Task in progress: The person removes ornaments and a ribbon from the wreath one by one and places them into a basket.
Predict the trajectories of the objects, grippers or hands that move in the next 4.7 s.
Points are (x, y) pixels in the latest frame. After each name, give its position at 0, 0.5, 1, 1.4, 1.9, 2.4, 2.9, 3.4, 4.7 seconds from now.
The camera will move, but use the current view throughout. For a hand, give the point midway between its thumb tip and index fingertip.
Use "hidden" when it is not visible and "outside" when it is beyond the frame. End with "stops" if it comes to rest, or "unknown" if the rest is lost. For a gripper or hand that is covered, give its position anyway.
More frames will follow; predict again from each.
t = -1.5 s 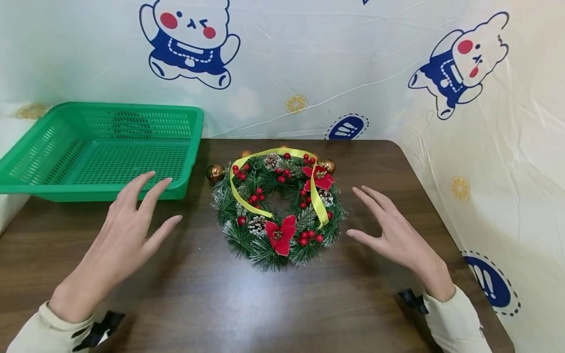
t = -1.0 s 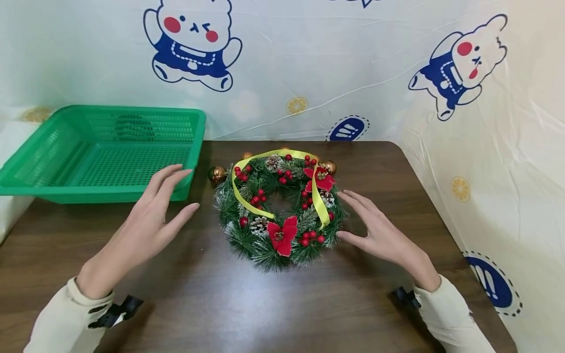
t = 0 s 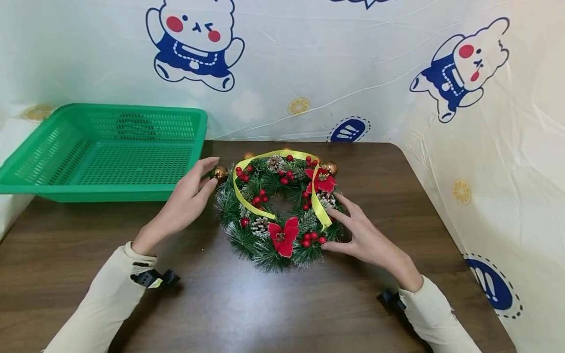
shiny gold ball ornament: (220, 175) (223, 178) (225, 186) (223, 186) (225, 187) (226, 187) (227, 185) (228, 184) (229, 191)
green Christmas wreath: (282, 210) (285, 212) (291, 217) stops
left hand: (209, 167) (208, 165) (213, 170) (208, 170) (215, 181) (216, 181) (217, 178) (218, 176) (223, 184)
right hand: (316, 228) (322, 230) (332, 230) stops

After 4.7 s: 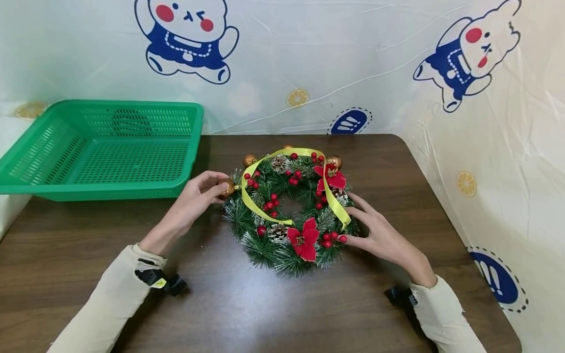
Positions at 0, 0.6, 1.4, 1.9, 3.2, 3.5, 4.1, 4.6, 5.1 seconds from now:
shiny gold ball ornament: (227, 187) (223, 189) (224, 192) (225, 194) (222, 178) (215, 174) (226, 173) (213, 168) (218, 172)
left hand: (220, 180) (227, 185) (221, 183) (214, 174) (224, 182) (220, 177) (227, 175) (215, 169) (218, 171)

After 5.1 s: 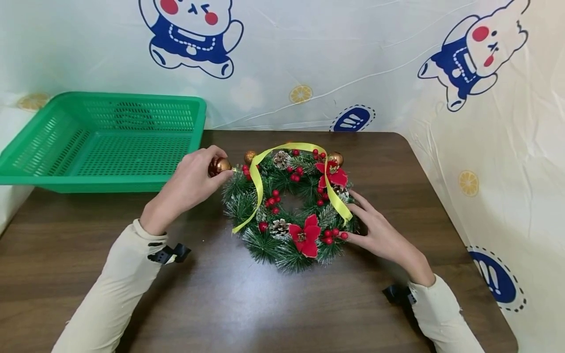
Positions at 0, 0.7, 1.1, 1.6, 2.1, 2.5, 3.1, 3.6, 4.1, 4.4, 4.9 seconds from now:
shiny gold ball ornament: (220, 167) (228, 181) (230, 183) (229, 184) (232, 183) (235, 193) (247, 195) (248, 196) (239, 198) (236, 202) (237, 196)
left hand: (220, 167) (231, 176) (233, 186) (230, 187) (237, 186) (238, 177) (242, 174) (247, 179) (246, 189) (237, 194) (231, 196)

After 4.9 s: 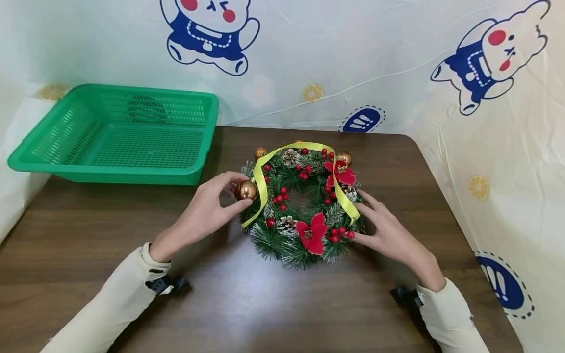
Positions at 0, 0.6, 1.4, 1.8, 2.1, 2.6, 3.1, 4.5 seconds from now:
shiny gold ball ornament: (246, 191) (252, 178) (246, 188) (253, 188) (257, 186) (238, 171) (236, 178) (236, 185)
left hand: (241, 191) (242, 172) (243, 178) (257, 173) (259, 176) (236, 166) (234, 173) (241, 182)

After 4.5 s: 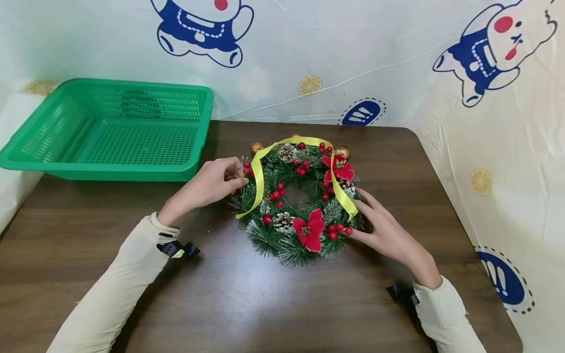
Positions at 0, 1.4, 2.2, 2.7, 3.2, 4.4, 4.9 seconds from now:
shiny gold ball ornament: (231, 182) (239, 174) (224, 166) (212, 148) (193, 135) (147, 125) (154, 136)
left hand: (236, 179) (247, 175) (226, 163) (215, 141) (188, 130) (141, 122) (147, 133)

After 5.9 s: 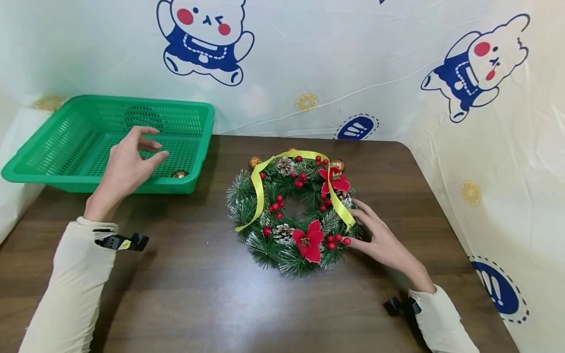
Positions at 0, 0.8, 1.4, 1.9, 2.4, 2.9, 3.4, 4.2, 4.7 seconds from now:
left hand: (153, 141) (173, 133) (213, 144) (233, 147) (243, 158) stops

